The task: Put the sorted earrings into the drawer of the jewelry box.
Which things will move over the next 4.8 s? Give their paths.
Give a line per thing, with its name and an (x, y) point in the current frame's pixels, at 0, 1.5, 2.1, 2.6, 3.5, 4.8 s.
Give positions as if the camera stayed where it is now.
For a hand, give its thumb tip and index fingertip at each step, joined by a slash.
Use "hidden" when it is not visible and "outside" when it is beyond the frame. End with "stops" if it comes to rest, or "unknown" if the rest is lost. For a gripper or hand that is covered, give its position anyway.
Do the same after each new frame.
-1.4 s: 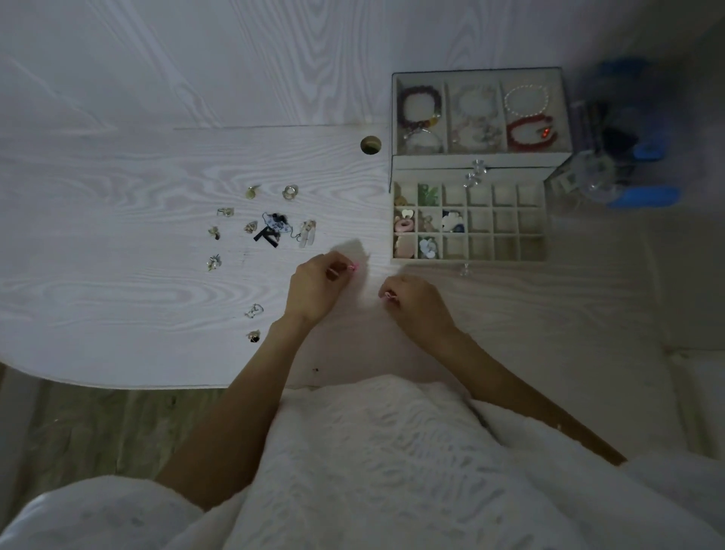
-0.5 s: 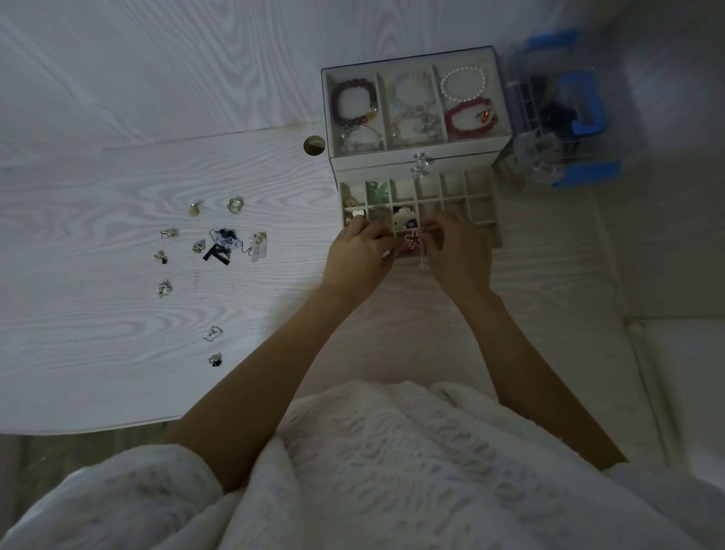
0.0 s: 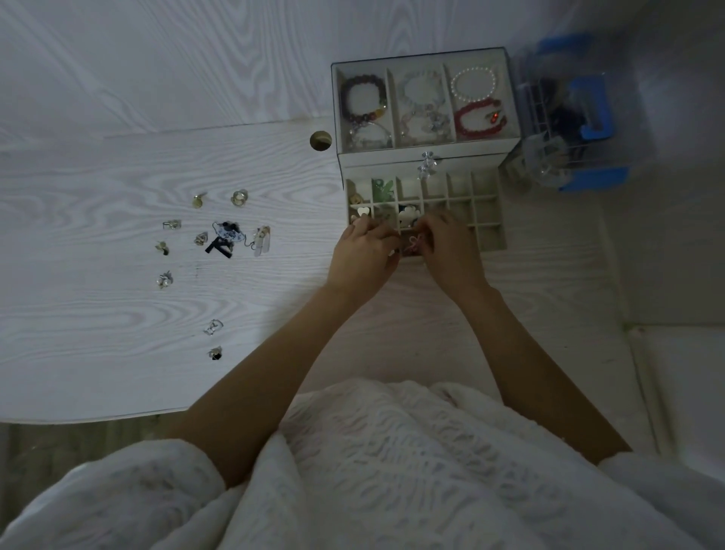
silver openwork earring: (213, 327) (213, 327) (218, 326) (297, 299) (440, 250) (433, 247)
black and gold earring: (215, 353) (215, 353) (213, 352) (234, 337) hidden (428, 216)
left hand: (393, 257)/(396, 251) (219, 348)/(199, 329) (214, 358)/(217, 344) (232, 341)/(237, 333) (376, 248)/(382, 244) (239, 267)/(233, 250)
right hand: (423, 238)/(417, 233) (279, 303)/(265, 297) (218, 327)/(212, 326) (278, 321)/(286, 318) (450, 247)/(450, 237) (275, 247)/(264, 224)

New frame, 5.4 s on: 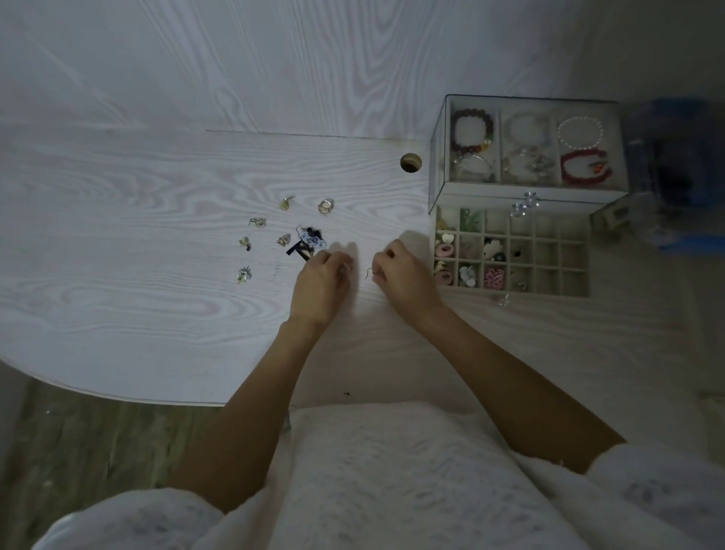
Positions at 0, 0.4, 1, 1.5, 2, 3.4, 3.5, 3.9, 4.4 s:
pale dangling earring: (343, 270) (399, 250) (488, 217) (499, 219) hidden (490, 222) stops
pale dangling earring: (369, 272) (421, 253) (504, 222) (508, 226) hidden (493, 224) stops
small gold earring: (285, 203) (285, 203) (285, 203) (285, 203) (285, 203) (285, 203) (287, 203) (299, 210) (320, 216)
round gold hoop earring: (326, 206) (326, 206) (326, 206) (326, 206) (326, 206) (328, 216) (334, 218) (345, 226) (375, 249)
left hand: (340, 273)/(346, 262) (371, 291)/(373, 286) (488, 221)/(487, 212) (484, 235)/(504, 211) (480, 243)/(485, 234) (288, 208)/(289, 192) (290, 204)/(293, 197) (295, 211)/(299, 206) (318, 217)/(322, 211)
right hand: (380, 271)/(382, 271) (401, 300)/(407, 298) (504, 229)/(505, 217) (517, 238)/(507, 222) (508, 239)/(499, 230) (339, 215)/(326, 212) (344, 218)/(334, 217) (348, 230)/(345, 223) (374, 251)/(365, 243)

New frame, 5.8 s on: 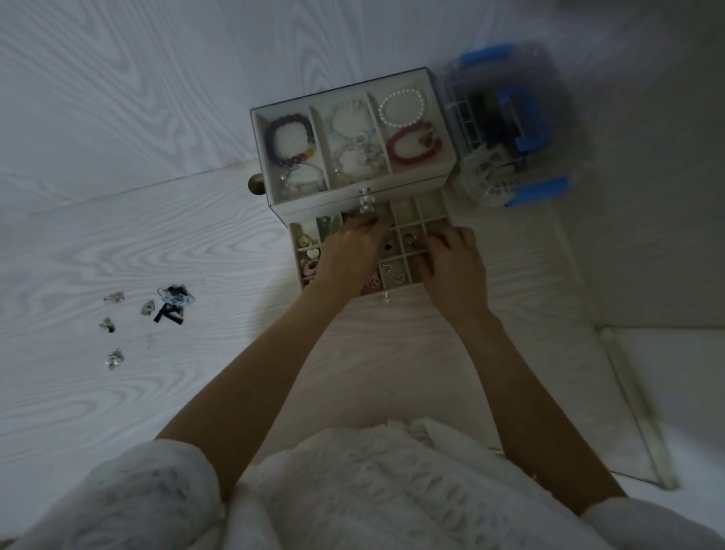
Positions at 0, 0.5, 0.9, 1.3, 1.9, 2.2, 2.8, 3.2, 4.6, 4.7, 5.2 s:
black and blue dangling earrings: (173, 303) (173, 303) (173, 303) (194, 301) (205, 315) (221, 316) (253, 323) (256, 320) (438, 249) (439, 249) (433, 257)
left hand: (378, 239)/(389, 223) (228, 310)/(232, 292) (165, 328)/(141, 306) (176, 329)/(174, 315) (200, 327)/(191, 324) (220, 330)/(210, 321) (244, 334)/(236, 332) (241, 332)/(241, 326) (422, 256)/(426, 244) (422, 255)/(425, 248) (409, 258)/(415, 244)
right hand: (427, 258)/(426, 245) (331, 302)/(325, 298) (199, 299)/(180, 287) (225, 291)/(200, 287) (227, 311)/(214, 306) (240, 313)/(224, 295) (254, 330)/(257, 325) (259, 326)/(258, 323) (449, 248)/(450, 242) (449, 247)/(453, 241) (444, 256)/(447, 253)

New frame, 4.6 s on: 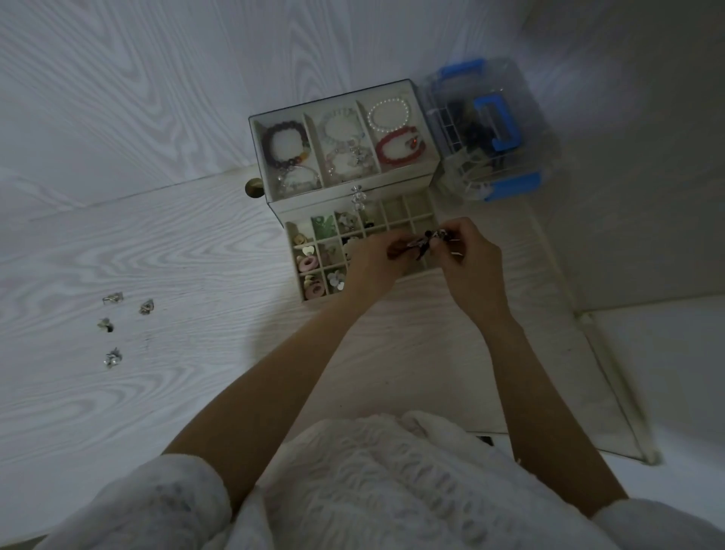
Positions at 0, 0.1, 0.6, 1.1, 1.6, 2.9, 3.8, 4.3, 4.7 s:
black and blue dangling earrings: (426, 242) (426, 241) (422, 251) (414, 256) (410, 259) stops
silver rhinestone earring: (112, 357) (112, 357) (112, 357) (112, 357) (112, 357) (112, 357) (152, 362) (212, 359) (241, 333)
small jeweled gold earring: (146, 306) (146, 306) (146, 306) (146, 306) (146, 306) (146, 306) (192, 337) (257, 348) (312, 317)
left hand: (412, 248)/(415, 238) (411, 247)/(414, 242) (399, 252)/(404, 239) (390, 260)/(404, 246) (391, 284)/(396, 270) (166, 343)/(164, 330) (155, 364)/(157, 355) (209, 365)/(209, 366) (251, 339)/(249, 338)
right hand: (435, 237)/(437, 232) (436, 237)/(439, 232) (431, 249)/(435, 246) (423, 256)/(423, 250) (421, 254)/(418, 249) (263, 316)/(251, 315) (208, 335)/(203, 336) (266, 346)/(264, 350) (318, 315)/(316, 312)

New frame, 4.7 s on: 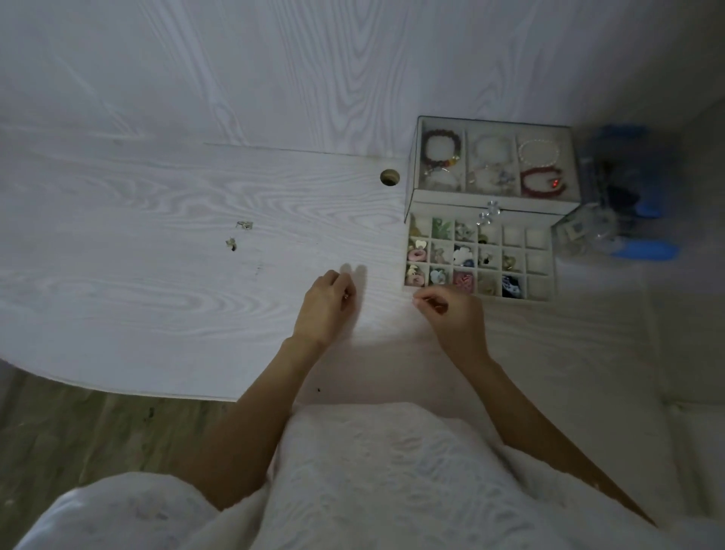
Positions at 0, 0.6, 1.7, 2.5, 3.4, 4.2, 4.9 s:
silver rhinestone earring: (338, 292) (387, 272) (545, 246) (535, 242) stops
small jeweled gold earring: (416, 298) (511, 235) hidden (512, 238) stops
gold earring with dark stone: (231, 244) (231, 244) (231, 244) (231, 244) (247, 269) (344, 305) (528, 248)
oblong metal earring: (245, 225) (245, 225) (245, 225) (245, 225) (297, 268) (465, 309) (543, 290)
left hand: (344, 300)/(344, 299) (398, 276)/(399, 274) (556, 246)/(555, 238) (242, 257)/(217, 236) (245, 267)/(251, 271) (341, 308)/(345, 309) (526, 254)/(529, 248)
right hand: (418, 300)/(416, 297) (513, 239)/(511, 238) (555, 302)/(556, 289) (286, 246)/(271, 227) (302, 266)/(299, 264) (466, 309)/(464, 307) (542, 314)/(552, 292)

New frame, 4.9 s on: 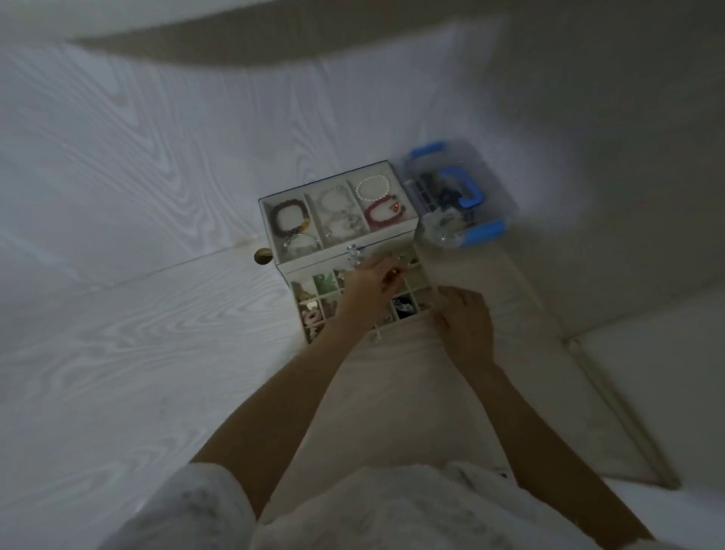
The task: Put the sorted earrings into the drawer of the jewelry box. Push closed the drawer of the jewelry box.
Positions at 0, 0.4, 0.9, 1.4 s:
jewelry box drawer with compartments: (365, 293) (365, 293) (369, 291) (356, 266)
gold earring with dark stone: (397, 272) (417, 269) (418, 276) hidden
left hand: (397, 278)/(398, 272) (413, 272)/(419, 263) (329, 351)/(305, 323) (305, 290)/(283, 274)
right hand: (441, 317)/(440, 295) (445, 317)/(444, 301) (412, 329)/(409, 329) (388, 295)/(378, 269)

